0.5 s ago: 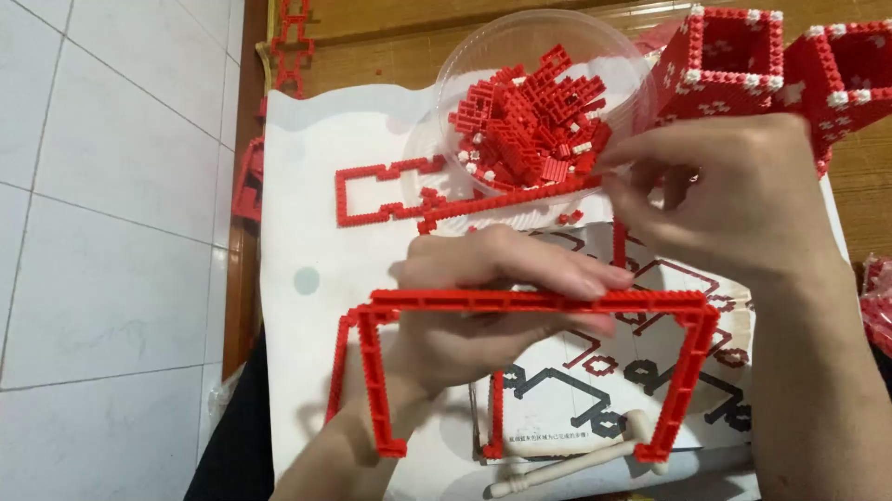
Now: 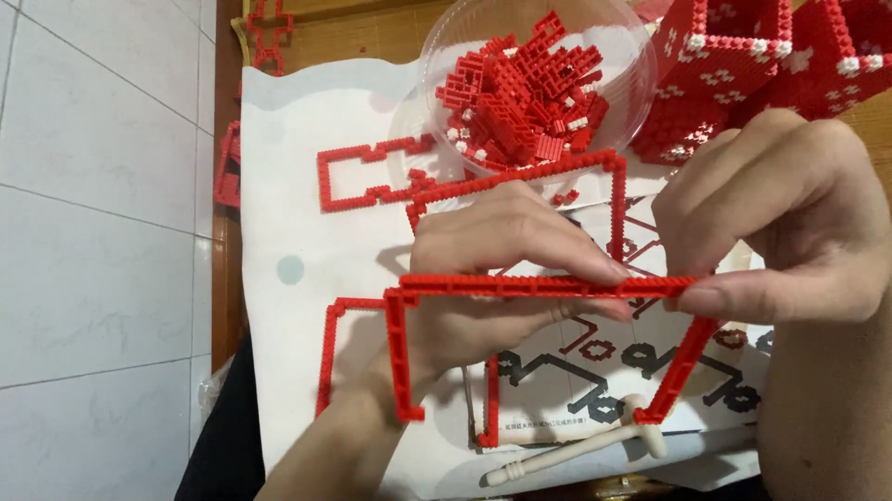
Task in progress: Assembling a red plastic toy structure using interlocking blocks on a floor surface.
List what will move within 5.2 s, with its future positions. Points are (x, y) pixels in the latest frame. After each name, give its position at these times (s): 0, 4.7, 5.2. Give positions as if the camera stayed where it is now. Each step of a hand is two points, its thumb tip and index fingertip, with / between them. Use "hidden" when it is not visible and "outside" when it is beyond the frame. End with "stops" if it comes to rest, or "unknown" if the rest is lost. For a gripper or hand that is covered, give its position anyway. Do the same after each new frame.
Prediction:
red U-shaped block frame: (557, 287) (611, 194) (610, 194)
left hand: (625, 326)/(617, 280) (522, 191)/(543, 204) (502, 193)/(547, 195)

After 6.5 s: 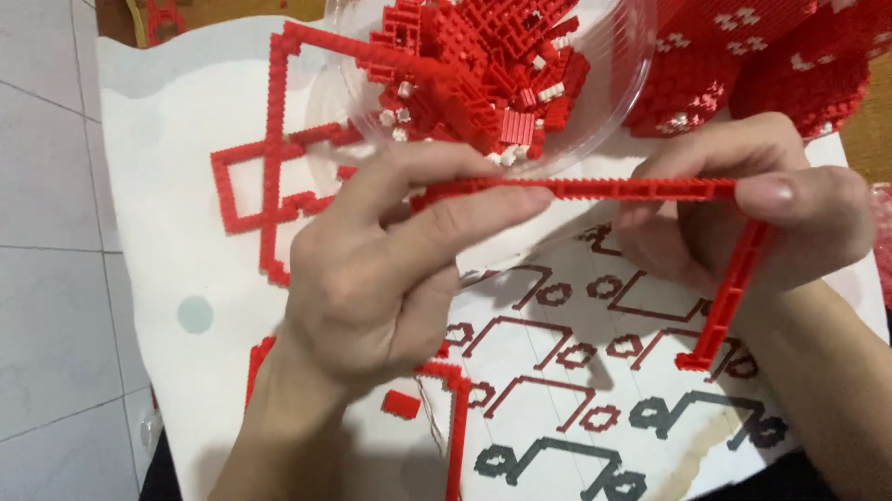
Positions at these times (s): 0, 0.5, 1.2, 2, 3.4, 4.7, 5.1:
red U-shaped block frame: (599, 189) (628, 199) (610, 231) (604, 245) (609, 263) (611, 238) (612, 245)
left hand: (425, 220)/(524, 195) (448, 253)/(569, 214) (562, 248)/(569, 232) (503, 242)/(590, 252) (500, 274)/(568, 287) (490, 216)/(596, 255) (487, 218)/(611, 255)
right hand: (744, 201)/(628, 223) (736, 197)/(698, 244) (736, 224)/(715, 265) (753, 243)/(707, 272) (716, 243)/(688, 281) (747, 231)/(679, 267) (737, 234)/(688, 273)

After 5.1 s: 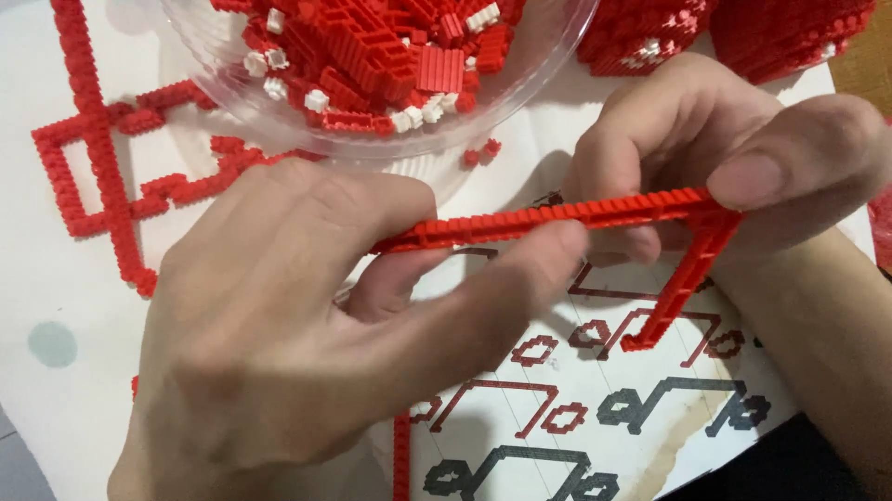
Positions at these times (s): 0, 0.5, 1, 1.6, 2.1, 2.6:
red U-shaped block frame: (557, 218) (563, 213) (556, 214) (564, 210) (556, 208) (537, 200)
left hand: (385, 191)/(558, 231) (414, 196)/(556, 235) (442, 203)/(558, 240) (487, 197)/(563, 237) (587, 223)/(613, 248) (431, 170)/(567, 190)
right hand: (738, 197)/(662, 249) (737, 190)/(658, 244) (725, 189)/(659, 240) (729, 187)/(660, 243) (740, 187)/(655, 244) (720, 170)/(643, 232)

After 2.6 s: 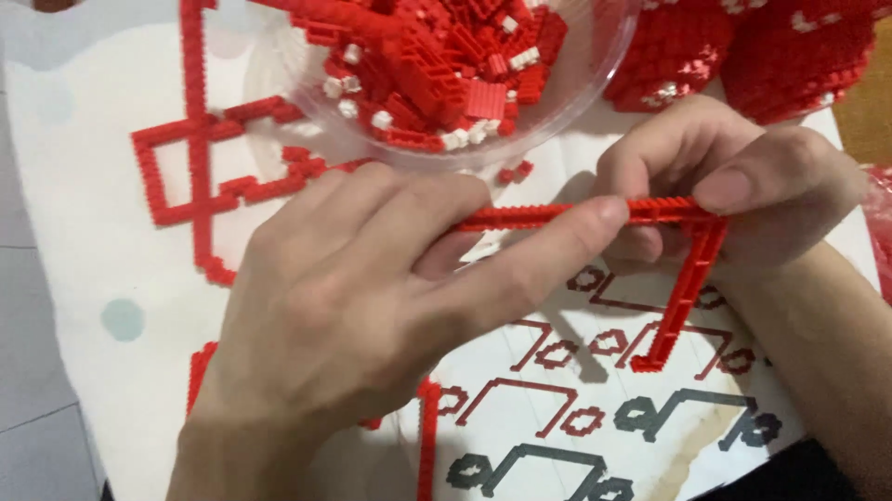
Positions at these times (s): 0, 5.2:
left hand: (475, 188)/(591, 208) (398, 355)/(448, 317)

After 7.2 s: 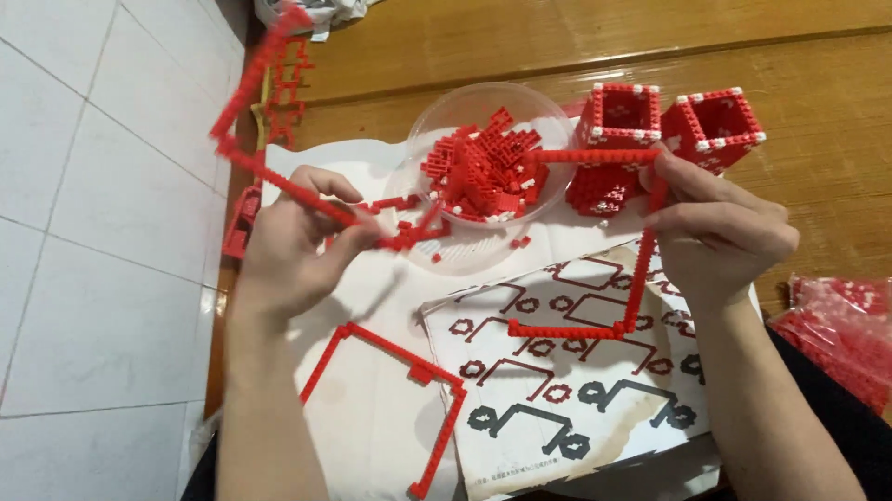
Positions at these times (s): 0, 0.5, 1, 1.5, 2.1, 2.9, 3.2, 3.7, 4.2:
red U-shaped block frame: (645, 250) (645, 244) (648, 245) (643, 248) (642, 248) (536, 339) (465, 330) stops
red U-shaped block frame: (307, 199) (378, 247) (386, 245) (386, 246) (391, 246) (511, 201) (555, 258) (600, 221) (657, 277)
left hand: (380, 228)/(362, 209) (404, 295)/(399, 286) (412, 292)/(411, 286) (412, 291)/(412, 281) (414, 294)/(422, 276) (459, 256)/(459, 211) (476, 289)/(474, 262) (583, 296)/(599, 301) (525, 324)/(524, 322)
right hand: (648, 188)/(651, 214) (647, 186)/(654, 213) (648, 186)/(655, 211) (656, 182)/(656, 214) (651, 181)/(655, 207) (541, 302)/(532, 309) (660, 200)/(631, 188) (593, 236)/(595, 256) (654, 271)/(678, 281)

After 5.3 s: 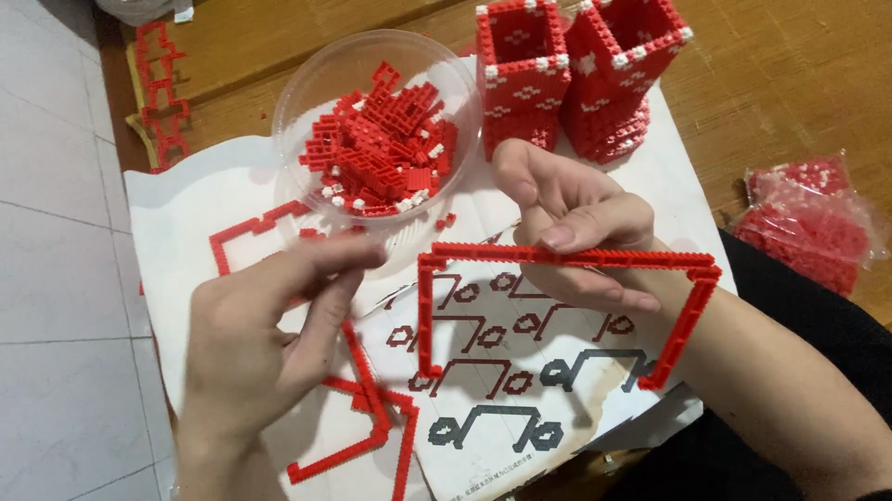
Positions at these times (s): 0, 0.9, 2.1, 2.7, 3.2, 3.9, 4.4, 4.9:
red U-shaped block frame: (571, 256) (496, 213) (490, 246) (485, 240) (495, 248) (502, 266) (474, 272) (470, 274)
left hand: (341, 290)/(373, 261) (383, 265)/(373, 222) (396, 280)/(383, 252) (400, 273)/(389, 255) (437, 280)/(411, 262) (437, 297)/(431, 279) (444, 295)/(425, 273) (447, 296)/(433, 282)
right hand: (549, 248)/(545, 206) (487, 254)/(490, 186) (499, 274)/(509, 220) (503, 254)/(522, 219) (487, 276)/(501, 243) (478, 294)/(489, 267) (482, 277)/(474, 259) (468, 273)/(465, 256)

